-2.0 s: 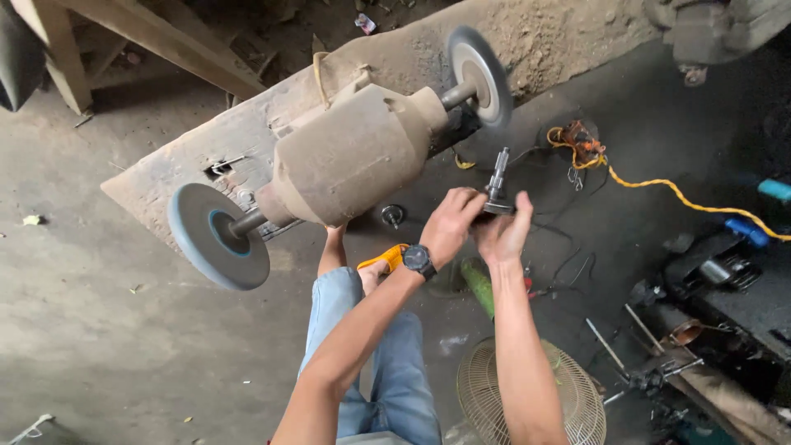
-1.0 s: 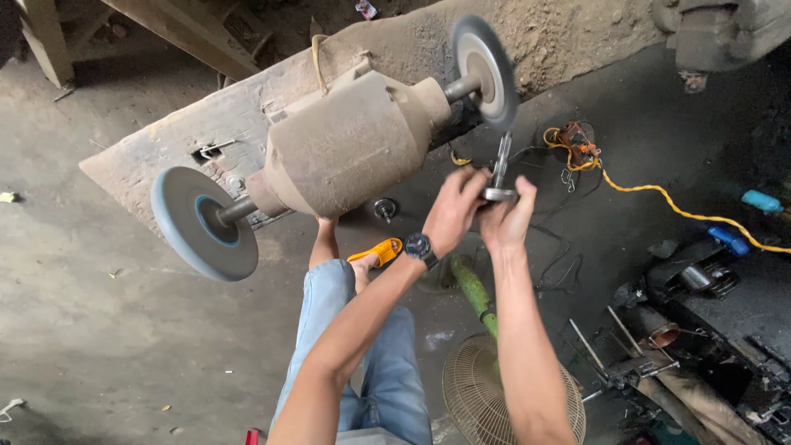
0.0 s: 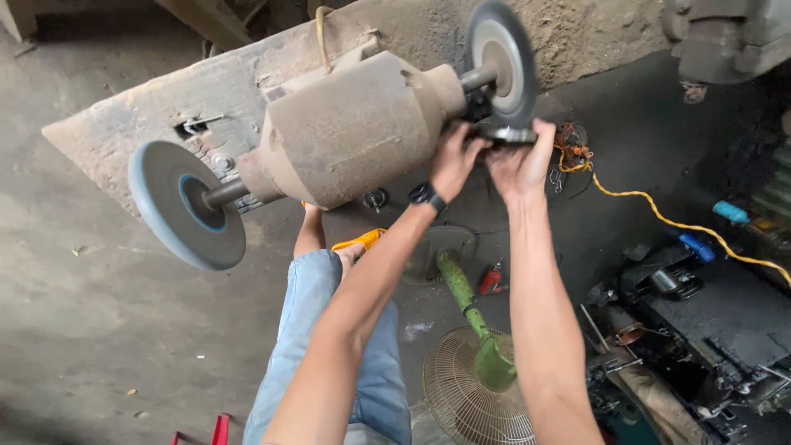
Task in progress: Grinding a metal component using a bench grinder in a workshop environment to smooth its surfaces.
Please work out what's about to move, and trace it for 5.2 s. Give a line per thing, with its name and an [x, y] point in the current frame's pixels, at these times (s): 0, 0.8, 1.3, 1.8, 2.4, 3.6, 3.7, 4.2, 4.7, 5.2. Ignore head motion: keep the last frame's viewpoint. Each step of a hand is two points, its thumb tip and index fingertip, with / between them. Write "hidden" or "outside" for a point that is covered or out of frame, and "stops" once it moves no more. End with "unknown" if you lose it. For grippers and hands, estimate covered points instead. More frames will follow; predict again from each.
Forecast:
steel crankshaft half with splined shaft: [508, 132] [510, 147] [504, 190] [507, 130] [500, 179] [522, 154] [529, 134] [538, 124] [547, 119] [536, 125]
left hand: [483, 138]/[480, 128] [479, 152]/[474, 137] [476, 190]/[489, 178] [478, 134]/[480, 130] [473, 182]/[488, 159] [491, 164]/[490, 153] [487, 145]/[485, 132] [495, 134]/[489, 129] [508, 133]/[489, 130] [490, 137]/[484, 136]
right hand: [534, 116]/[511, 111] [538, 130]/[517, 123] [527, 180]/[502, 173] [534, 113]/[508, 114] [522, 171]/[499, 158] [523, 171]/[526, 168] [524, 145]/[529, 147] [539, 142]/[537, 137] [526, 141]/[537, 129] [537, 138]/[536, 138]

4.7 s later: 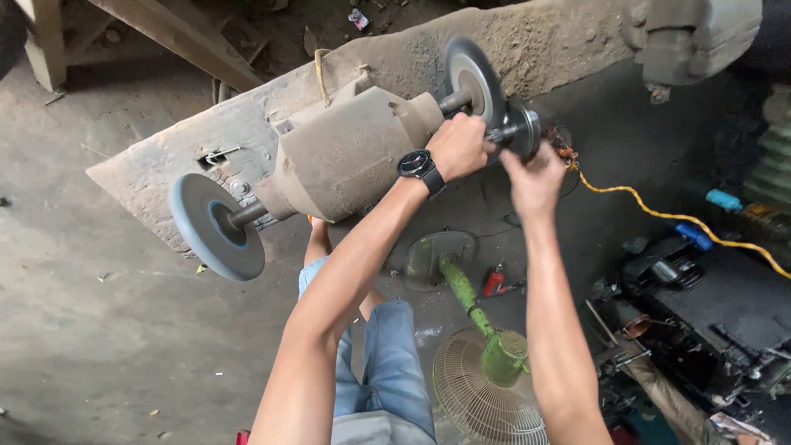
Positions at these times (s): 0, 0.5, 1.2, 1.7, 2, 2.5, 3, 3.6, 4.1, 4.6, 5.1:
steel crankshaft half with splined shaft: [520, 132] [513, 138] [480, 192] [468, 200] [473, 147] [490, 154] [485, 163] [482, 161] [462, 145] [502, 175] [470, 155]
left hand: [489, 146]/[472, 144] [474, 150]/[468, 149] [478, 175]/[459, 198] [459, 196]/[453, 188] [463, 148]/[459, 146] [481, 158]/[471, 162] [470, 173]/[467, 160] [473, 168]/[452, 152] [448, 177]/[450, 169] [470, 177]/[481, 175] [446, 162]/[454, 158]
right hand: [504, 152]/[512, 142] [514, 149]/[513, 149] [478, 202]/[477, 194] [458, 198]/[456, 214] [475, 149]/[474, 159] [488, 161]/[487, 169] [476, 177]/[474, 187] [475, 177]/[476, 183] [445, 167]/[451, 183] [482, 187]/[497, 163] [457, 168]/[468, 151]

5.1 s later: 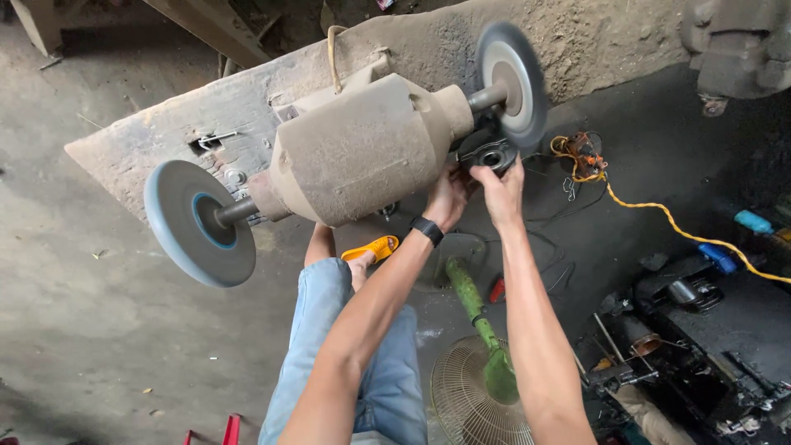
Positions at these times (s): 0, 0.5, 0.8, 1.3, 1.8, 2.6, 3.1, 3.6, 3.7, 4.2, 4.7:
steel crankshaft half with splined shaft: [488, 156] [492, 159] [516, 178] [512, 155] [507, 172] [492, 158] [521, 158] [496, 150] [495, 133] [525, 235] [411, 241]
left hand: [461, 161]/[470, 158] [466, 173]/[471, 171] [499, 177]/[506, 178] [490, 162]/[494, 164] [505, 184]/[481, 166] [503, 188]/[481, 164] [525, 189]/[509, 159] [500, 173]/[484, 154] [501, 153]/[483, 141] [482, 238]/[483, 228] [381, 209]/[366, 211]
right hand: [474, 170]/[488, 152] [481, 180]/[488, 164] [501, 193]/[516, 175] [491, 167]/[505, 147] [531, 166]/[514, 160] [489, 168]/[501, 155] [525, 165]/[537, 149] [528, 140]/[513, 132] [528, 125]/[512, 118] [558, 251]/[528, 213] [402, 247]/[397, 253]

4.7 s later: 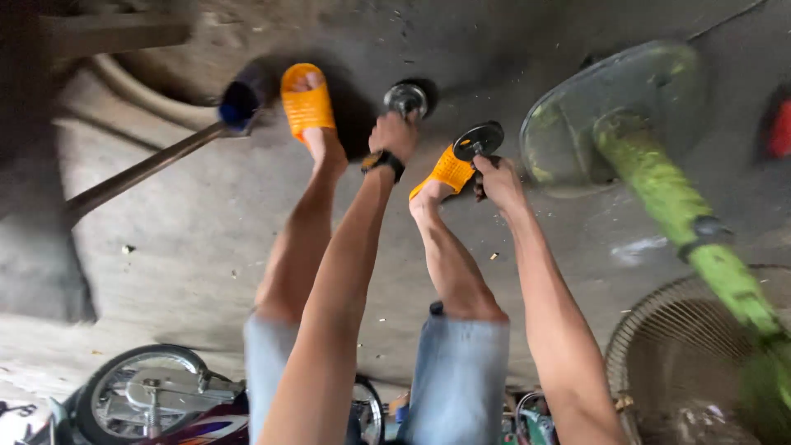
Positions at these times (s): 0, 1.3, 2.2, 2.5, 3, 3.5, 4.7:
steel crankshaft half with splined shaft: [478, 143] [410, 97] stops
steel crankshaft half with tapered shaft: [407, 101] [461, 346] hidden hidden hidden hidden hidden
left hand: [417, 113]/[402, 128] [438, 305]/[434, 293] unknown
right hand: [475, 158]/[474, 172] [453, 341]/[438, 320] unknown

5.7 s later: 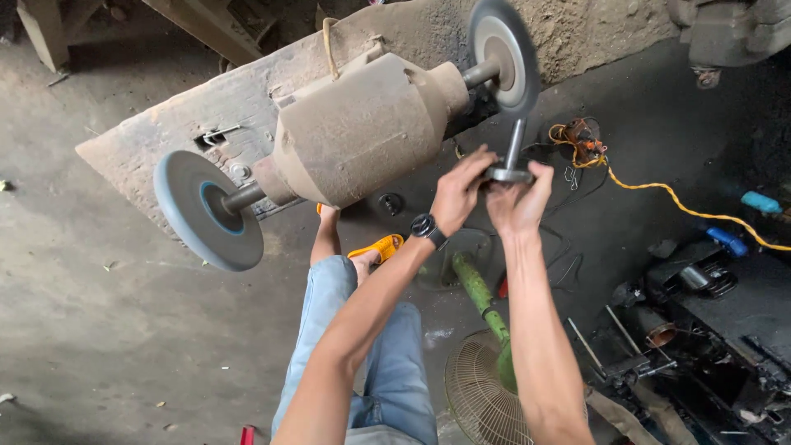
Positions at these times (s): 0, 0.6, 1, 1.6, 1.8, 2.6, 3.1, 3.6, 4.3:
steel crankshaft half with tapered shaft: [509, 172] [510, 134] [508, 193] [517, 135] [509, 178] [507, 165] [501, 285] [531, 210] [535, 125]
left hand: [485, 173]/[496, 157] [487, 145]/[483, 132] [482, 193]/[496, 182] [490, 133]/[488, 132] [487, 175]/[496, 162] [485, 170]/[482, 161] [484, 280]/[485, 276] [511, 227]/[499, 215] [503, 135]/[498, 133]
right hand: [530, 163]/[509, 155] [537, 111]/[519, 108] [527, 186]/[509, 179] [536, 114]/[517, 112] [529, 166]/[510, 161] [528, 151]/[510, 146] [531, 273]/[507, 268] [525, 223]/[527, 228] [534, 143]/[537, 139]

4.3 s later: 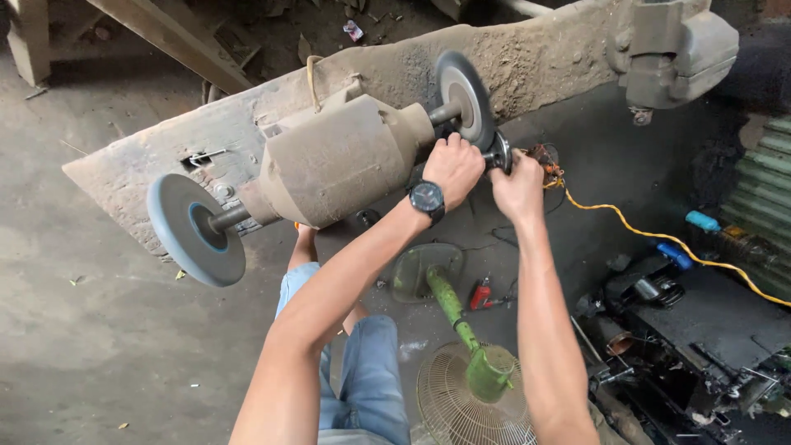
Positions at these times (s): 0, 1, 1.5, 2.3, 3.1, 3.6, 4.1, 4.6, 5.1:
steel crankshaft half with tapered shaft: [498, 155] [509, 141] [466, 209] [469, 157] [450, 153] [463, 157] [480, 165] [480, 216] [500, 168]
left hand: [470, 162]/[466, 160] [491, 152]/[473, 148] [465, 188]/[447, 205] [460, 159]/[455, 160] [439, 185]/[436, 175] [450, 164]/[448, 163] [468, 169]/[463, 164] [462, 203]/[471, 191] [470, 168]/[476, 168]
right hand: [497, 170]/[500, 166] [490, 170]/[502, 159] [465, 216]/[470, 212] [464, 163]/[460, 166] [438, 164]/[437, 173] [455, 163]/[458, 172] [475, 169]/[475, 176] [472, 234]/[465, 221] [473, 173]/[496, 159]

